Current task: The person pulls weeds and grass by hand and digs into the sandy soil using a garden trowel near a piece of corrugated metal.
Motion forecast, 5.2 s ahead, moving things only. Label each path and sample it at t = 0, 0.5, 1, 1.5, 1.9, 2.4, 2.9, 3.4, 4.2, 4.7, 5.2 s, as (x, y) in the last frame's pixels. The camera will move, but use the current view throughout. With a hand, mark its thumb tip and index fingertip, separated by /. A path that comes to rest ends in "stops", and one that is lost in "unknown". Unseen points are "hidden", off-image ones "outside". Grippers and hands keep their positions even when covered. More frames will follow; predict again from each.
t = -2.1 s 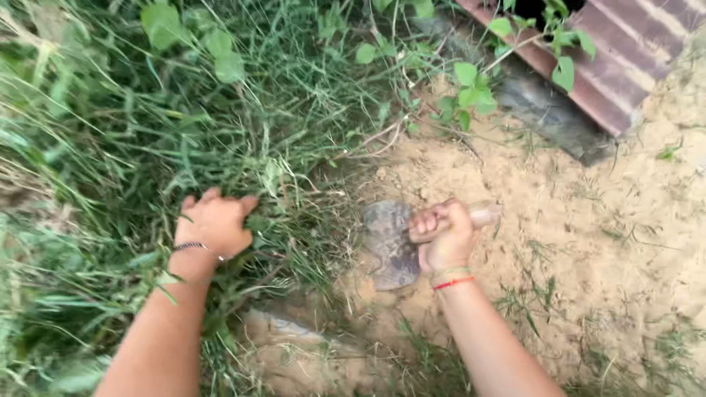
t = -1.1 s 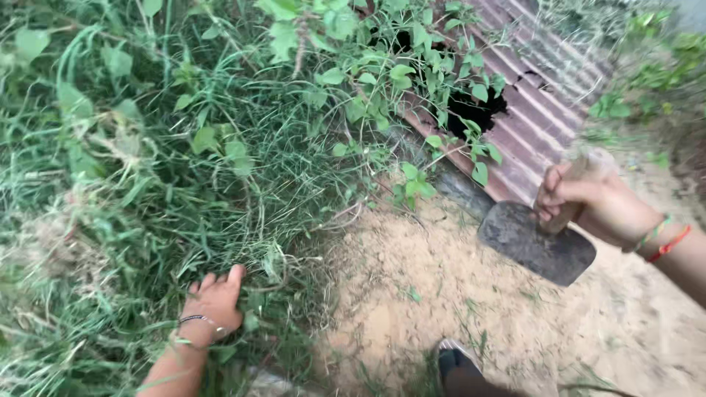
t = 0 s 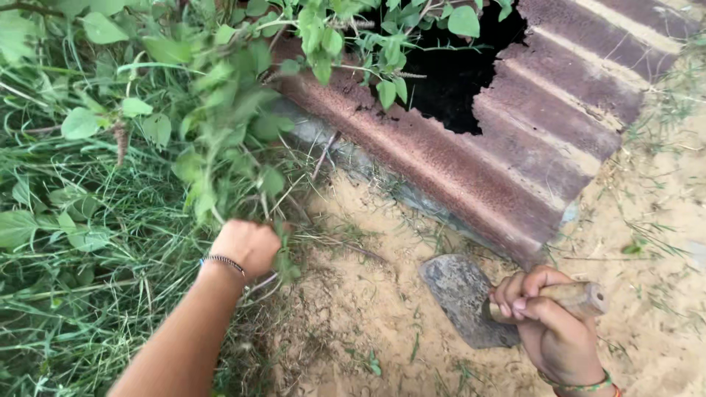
garden trowel with wooden handle: (496, 303) (418, 270) (430, 242) (435, 230) (432, 245) (448, 245) (432, 240) (416, 237) (428, 240) (462, 238) (460, 244)
broad-leaved weed with pale green stem: (226, 149) (180, 178) (182, 188) (194, 187) (196, 190) (212, 222) (167, 265) (138, 297) (124, 283) (133, 244) (133, 244)
left hand: (264, 245)/(273, 236) (270, 264)/(267, 257) (278, 271)/(262, 267) (296, 292)/(266, 281) (310, 276)/(308, 215) (367, 271)/(362, 265) (364, 292)/(365, 294) (363, 301)/(364, 304) (302, 267)/(295, 270) (304, 218)/(335, 190) (335, 249)/(339, 189)
right hand: (525, 303)/(532, 300) (423, 248)/(424, 255) (435, 230)/(436, 236) (457, 217)/(462, 218) (432, 220)/(442, 225) (463, 207)/(472, 216) (435, 210)/(441, 215) (413, 218)/(420, 226) (427, 227)/(439, 229) (471, 216)/(484, 226) (466, 232)/(482, 234)

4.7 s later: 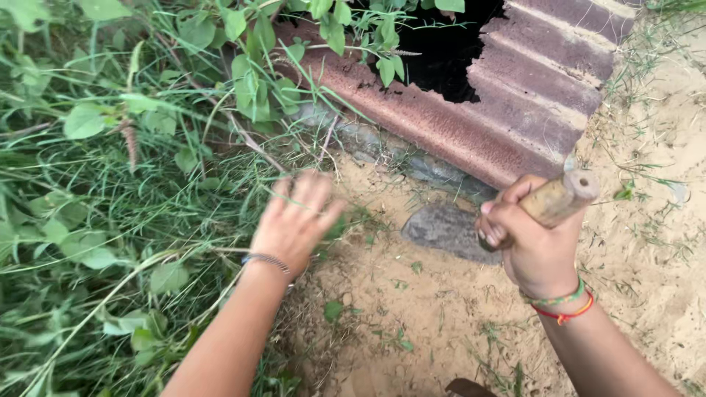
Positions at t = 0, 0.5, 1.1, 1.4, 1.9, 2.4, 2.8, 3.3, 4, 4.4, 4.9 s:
garden trowel with wooden handle: (485, 232) (481, 237) (486, 245) (496, 237) (483, 250) (483, 264) (478, 267) (475, 245) (350, 87) (344, 61) (345, 109)
branching leafy weed with reddish stem: (243, 72) (243, 72) (254, 24) outside (206, 16) (180, 12) (172, 16) (186, 31) (134, 97) (135, 121) (150, 147)
left hand: (308, 227)/(337, 193) (345, 255)/(340, 190) (311, 186)/(312, 167) (303, 199)/(300, 185) (306, 216)/(300, 215) (293, 226)/(298, 194) (275, 230)/(289, 155) (282, 204)/(284, 189) (297, 255)/(296, 250) (305, 274)/(303, 272) (301, 278)/(304, 257)
right hand: (492, 206)/(508, 216) (486, 223)/(504, 224) (490, 232)/(508, 235) (499, 224)/(516, 227) (489, 233)/(508, 237) (486, 242)/(506, 248) (483, 244)/(501, 250) (481, 206)/(496, 209) (351, 29)/(378, 31) (377, 6)/(391, 2) (318, 77)/(334, 89)

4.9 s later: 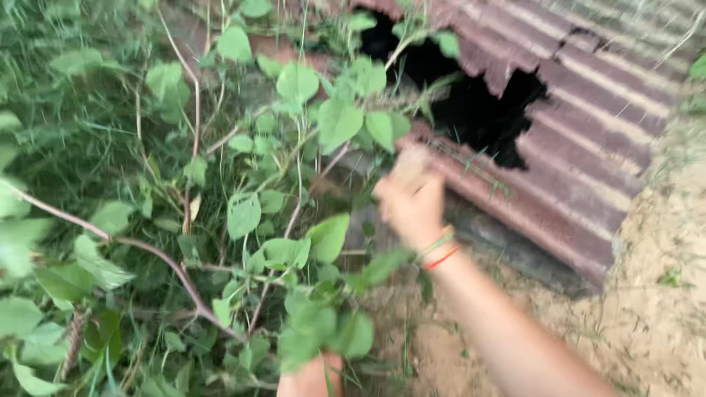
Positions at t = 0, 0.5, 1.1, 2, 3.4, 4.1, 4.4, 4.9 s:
garden trowel with wooden handle: (397, 204) (407, 248) (379, 248) (431, 225) (474, 245) (474, 249) (484, 251) (491, 253)
branching leafy weed with reddish stem: (232, 215) (210, 209) (213, 212) (9, 289) (218, 187) stops
clump of long grass with roots: hidden hidden hidden (265, 229) (265, 229) (291, 219) (292, 214) (281, 223)
left hand: (331, 351)/(336, 330) (307, 343)/(308, 334) (290, 396)/(292, 381) outside (424, 196)/(369, 141) (370, 222)/(353, 241) (340, 221)/(321, 245) (280, 236)/(270, 253)
right hand: (378, 179)/(390, 189) (396, 218)/(398, 226) (369, 243)/(375, 250) (450, 177)/(462, 193) (476, 250)/(484, 255) (474, 256)/(486, 258) (485, 256)/(500, 257) (495, 262)/(506, 265)

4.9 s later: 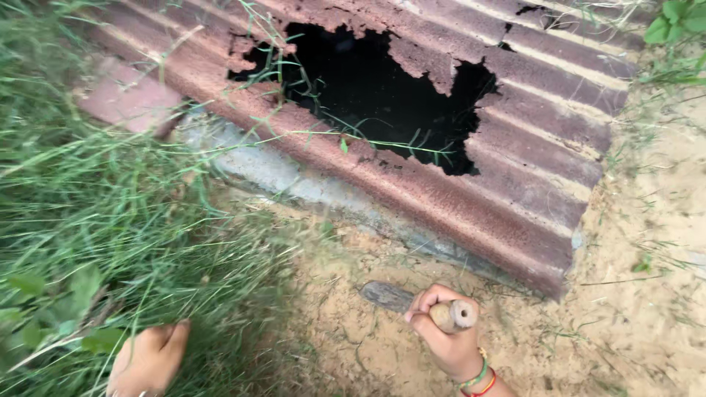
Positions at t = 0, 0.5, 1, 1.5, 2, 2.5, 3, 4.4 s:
garden trowel with wooden handle: (410, 305) (412, 307) (417, 311) (421, 262) (331, 275) (289, 250) (330, 281) (162, 232)
clump of long grass with roots: (204, 287) (230, 262) (230, 262) (229, 279) (192, 303) (178, 326) (169, 274) (178, 306)
left hand: (187, 322)/(183, 339) (358, 257)/(378, 228) (341, 252)/(347, 238) (293, 313)/(291, 309) (293, 328)/(292, 323) (213, 360)/(210, 348) (230, 306)/(196, 237) (216, 304)/(214, 294)
right hand: (416, 315)/(427, 319) (410, 323)/(425, 325) (418, 326)/(434, 330) (441, 246)/(451, 254) (332, 248)/(339, 274) (279, 246)/(289, 252) (337, 250)/(343, 250) (110, 180)/(125, 189)

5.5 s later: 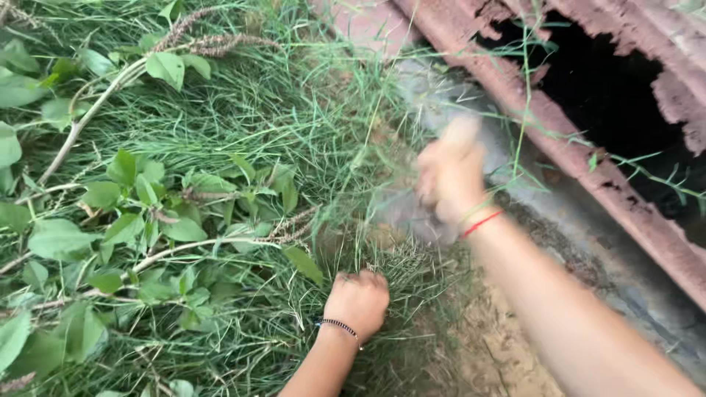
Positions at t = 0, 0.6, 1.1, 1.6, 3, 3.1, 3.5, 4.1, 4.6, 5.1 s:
garden trowel with wooden handle: (428, 201) (482, 195) (413, 210) (407, 215) (577, 294) (572, 296) (567, 304) (408, 243) (385, 252) (464, 276)
clump of long grass with roots: (370, 265) (377, 278) (373, 285) (381, 320) (424, 297) (427, 300) (426, 316) (398, 349) (401, 374) (423, 390)
left hand: (371, 294)/(370, 286) (364, 305)/(360, 297) (358, 312)/(354, 306) (372, 371)/(370, 364) (378, 308)/(373, 305) (379, 310)/(374, 305) (397, 321)/(386, 301) (388, 337)/(386, 324) (414, 356)/(411, 346) outside
right hand: (432, 142)/(435, 156) (506, 126)/(509, 154) (402, 159)/(408, 166) (403, 184)/(411, 186) (591, 268)/(604, 269) (579, 272)/(587, 263) (563, 260)/(571, 259) (426, 148)/(420, 155) (372, 205)/(382, 207) (454, 216)/(461, 226)

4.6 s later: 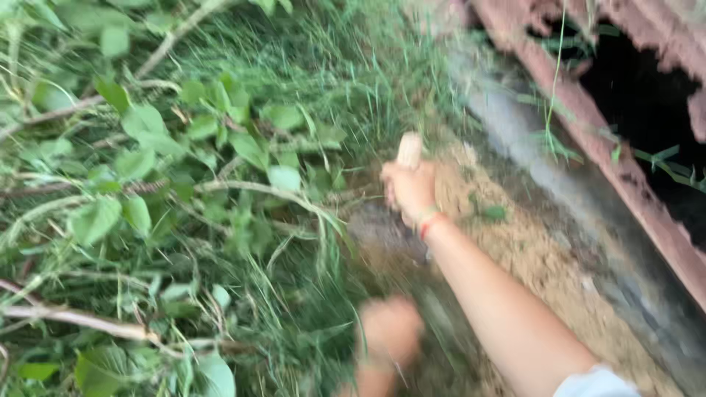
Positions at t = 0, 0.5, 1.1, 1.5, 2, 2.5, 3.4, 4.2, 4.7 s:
garden trowel with wooden handle: (395, 213) (465, 249) (626, 269) (649, 284) (673, 294) (647, 303) (446, 205) (398, 242) (421, 252)
clump of long grass with roots: (392, 309) (407, 329) (257, 340) (286, 322) (332, 267) stops
tuft of thin green grass: hidden hidden hidden (488, 286) (488, 286) (488, 286) (393, 269) (374, 295) (368, 297)
left hand: (400, 320)/(399, 311) (394, 374)/(394, 360) (259, 376)/(266, 362) (277, 389)/(276, 369) (548, 253)/(526, 230) (380, 327)/(357, 246) (352, 309)/(351, 302) (357, 336)/(357, 331) (345, 347)/(346, 344)
right hand: (392, 166)/(401, 170) (467, 191)/(471, 202) (653, 228)/(675, 227) (681, 259)/(705, 263) outside (677, 282)/(696, 286) (445, 142)/(452, 145) (388, 190)/(392, 196) (406, 198)/(416, 195)

